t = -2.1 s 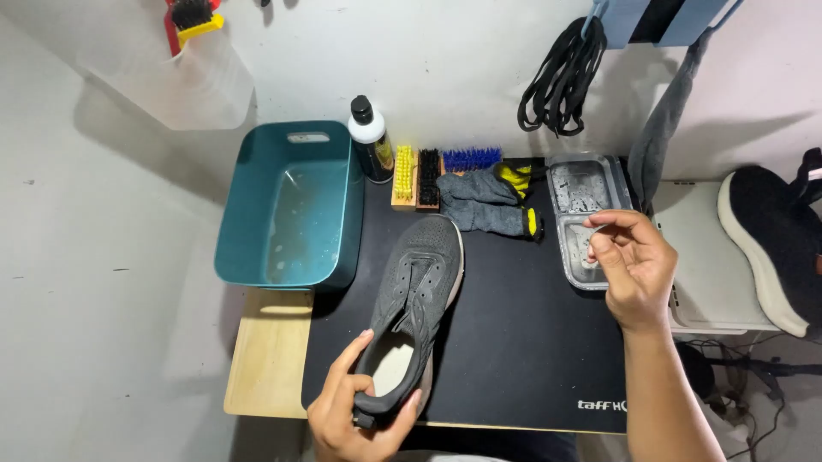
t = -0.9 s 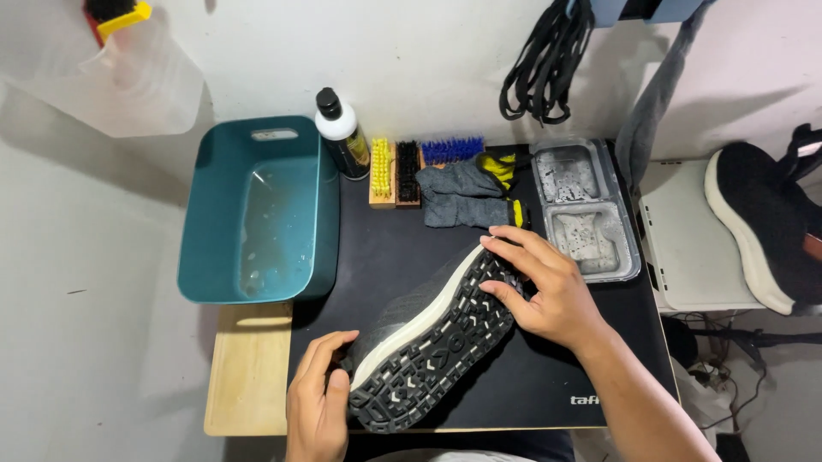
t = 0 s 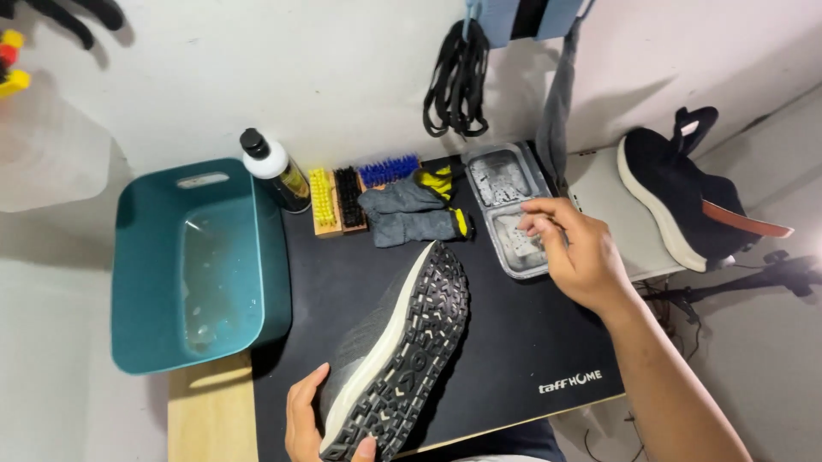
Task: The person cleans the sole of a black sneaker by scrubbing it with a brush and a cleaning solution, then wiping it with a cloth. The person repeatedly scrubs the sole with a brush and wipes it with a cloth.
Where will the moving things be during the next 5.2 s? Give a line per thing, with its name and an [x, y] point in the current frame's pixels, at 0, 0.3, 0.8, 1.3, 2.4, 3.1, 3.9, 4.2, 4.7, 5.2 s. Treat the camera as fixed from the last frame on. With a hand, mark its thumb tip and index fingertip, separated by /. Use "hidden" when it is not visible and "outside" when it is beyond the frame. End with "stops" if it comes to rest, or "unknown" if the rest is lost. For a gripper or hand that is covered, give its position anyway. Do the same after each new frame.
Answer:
dark sneaker with black treaded sole: [398, 350] [383, 360] [373, 358] [367, 357] [382, 354] [388, 339] [389, 334] [392, 326] stops
wooden brush with blue bristles: [389, 172] [389, 172] [375, 178] [378, 182] [471, 235] [546, 340] [523, 346] [525, 352] [531, 352] [524, 350]
left hand: [369, 424]/[326, 366] [358, 436]/[321, 373] [356, 436]/[312, 373] [351, 434]/[311, 374] [361, 437]/[318, 373] [358, 417]/[320, 358] [352, 408]/[322, 351] [343, 391]/[327, 340] [344, 407]/[314, 348] [407, 426]/[339, 375]
right hand: [543, 223]/[524, 209] [390, 216]/[389, 206] [399, 183]/[386, 169] [407, 185]/[391, 172] [484, 237]/[479, 223] [541, 355]/[570, 305] [497, 362]/[511, 328] [496, 365]/[513, 338] [502, 367]/[514, 325] [497, 367]/[513, 334]

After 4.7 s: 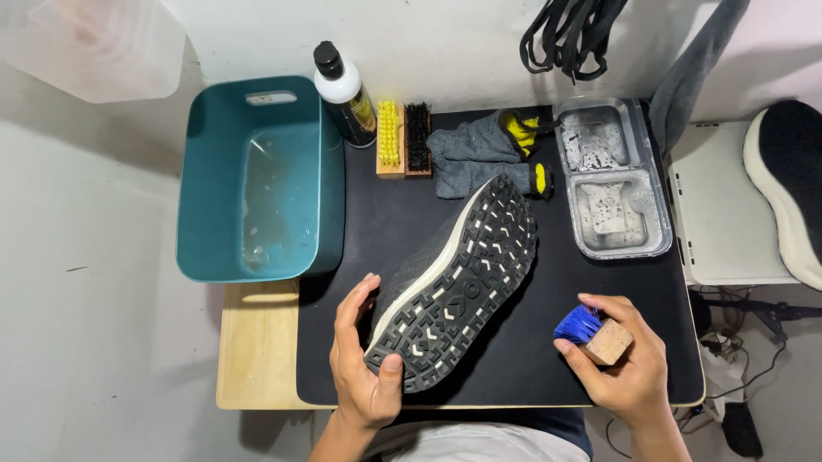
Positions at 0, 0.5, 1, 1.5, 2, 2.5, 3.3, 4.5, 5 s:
wooden brush with blue bristles: [595, 334] [587, 331] [654, 294] [626, 197] [614, 200] [649, 194] [619, 204] [626, 200] [651, 195]
left hand: [393, 356]/[367, 287] [452, 384]/[391, 322] [444, 360]/[386, 320] [448, 362]/[384, 320] stops
right hand: [558, 343]/[583, 302] [552, 341]/[580, 311] [625, 295]/[662, 270] [622, 206]/[634, 154] [607, 210]/[619, 162] [638, 200]/[664, 145] [608, 216]/[621, 169] [612, 212]/[624, 167] [642, 206]/[667, 156]

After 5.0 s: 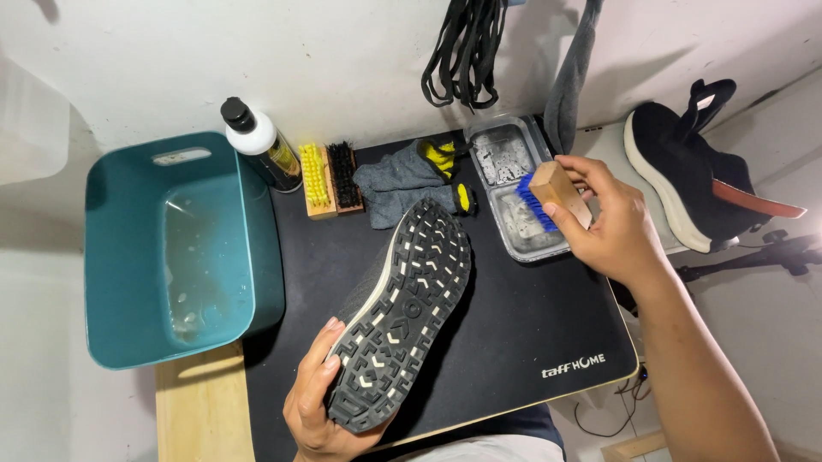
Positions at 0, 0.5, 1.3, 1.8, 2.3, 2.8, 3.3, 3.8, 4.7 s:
wooden brush with blue bristles: [554, 196] [536, 208] [538, 212] [535, 213] [541, 206] [549, 204] [551, 205] [542, 206] [566, 201]
right hand: [548, 207]/[558, 162] [528, 219]/[528, 177] [531, 223]/[528, 182] [526, 227]/[526, 182] [532, 215]/[538, 173] [542, 212]/[546, 167] [542, 214]/[550, 170] [534, 217]/[540, 175] [577, 203]/[600, 162]

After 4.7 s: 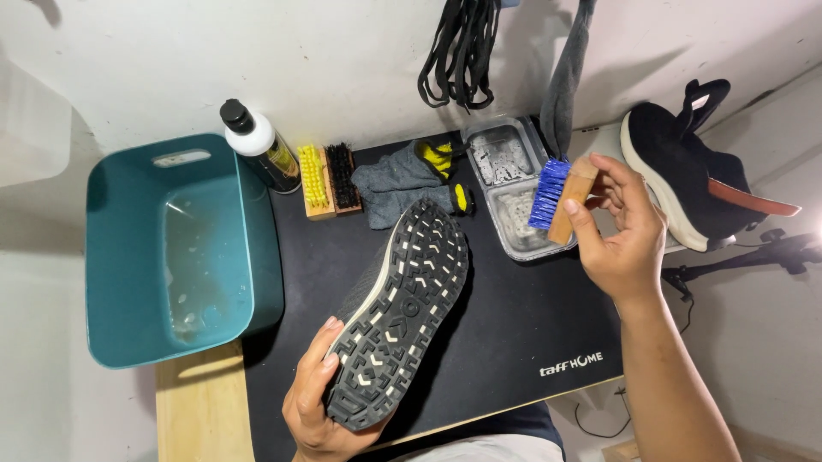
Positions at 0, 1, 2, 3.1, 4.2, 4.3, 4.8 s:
dark sneaker with black treaded sole: [402, 313] [402, 311] [404, 314] [361, 338] [374, 318] [377, 317] [381, 310]
wooden brush with blue bristles: [561, 200] [554, 204] [563, 195] [570, 211] [420, 348] [439, 314] [422, 394]
left hand: [403, 384]/[332, 359] [403, 384]/[332, 359] [404, 384]/[330, 360] [377, 425]/[303, 371] [372, 387]/[332, 351] [374, 383]/[333, 349] [374, 381]/[337, 346]
right hand: [572, 202]/[594, 162] [557, 214]/[590, 169] [560, 210]/[599, 178] [621, 185]/[595, 201] [406, 374]/[417, 327] [428, 325]/[434, 291] [417, 437]/[416, 373]

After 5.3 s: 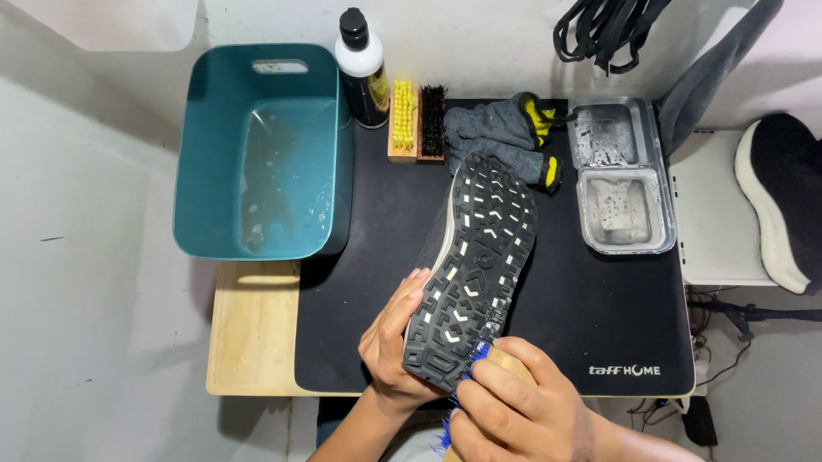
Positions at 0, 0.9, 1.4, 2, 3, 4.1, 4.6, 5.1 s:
dark sneaker with black treaded sole: [471, 272] [475, 267] [477, 272] [477, 274] [489, 267] [477, 279] [489, 276] [495, 269]
wooden brush with blue bristles: [485, 385] [490, 372] [513, 332] [514, 319] [490, 351] [506, 274] [528, 269] [500, 381]
left hand: [444, 337]/[418, 297] [443, 343]/[422, 294] [460, 339]/[424, 294] [463, 336]/[417, 289] [444, 324]/[429, 292] [465, 335]/[429, 287] [465, 332]/[436, 290] [456, 338]/[438, 291]
right hand: [458, 423]/[459, 419] [477, 449]/[469, 369] [506, 353]/[503, 307] [500, 338]/[505, 293] [450, 420]/[458, 404] [483, 283]/[489, 249] [509, 271]/[515, 245] [488, 416]/[475, 354]

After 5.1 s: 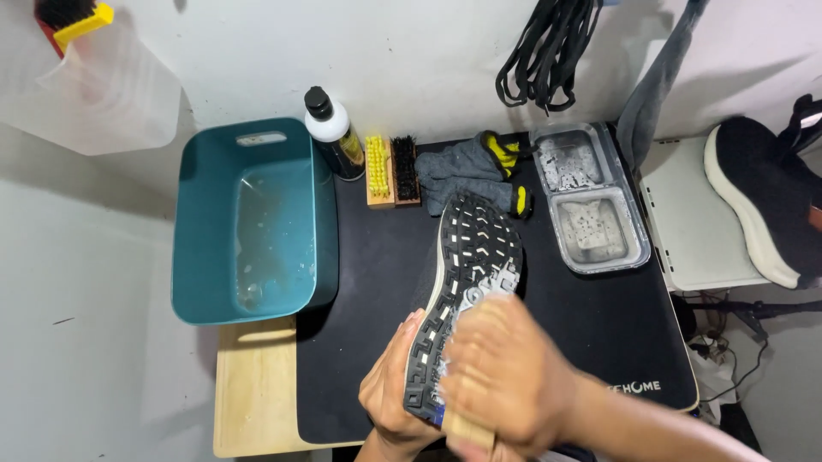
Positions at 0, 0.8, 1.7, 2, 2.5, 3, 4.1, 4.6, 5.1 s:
dark sneaker with black treaded sole: [462, 302] [459, 314] [476, 330] [465, 339] [479, 339] [497, 302] [492, 315] [470, 317] [466, 316]
wooden brush with blue bristles: [467, 411] [486, 321] [471, 419] [490, 351] [483, 332] [464, 419] [492, 360] [493, 311] [473, 334]
left hand: [431, 372]/[412, 329] [451, 369]/[415, 329] [455, 412]/[420, 348] [459, 414]/[419, 365] [485, 390]/[434, 346] [469, 393]/[437, 342] [474, 383]/[435, 342] [464, 386]/[430, 334] [436, 372]/[418, 337]
right hand: [454, 447]/[447, 386] [465, 335]/[469, 299] [452, 450]/[449, 386] [473, 366]/[469, 324] [457, 346]/[463, 308] outside/[450, 404] [473, 388]/[466, 345] [469, 320]/[474, 287] [452, 345]/[458, 313]

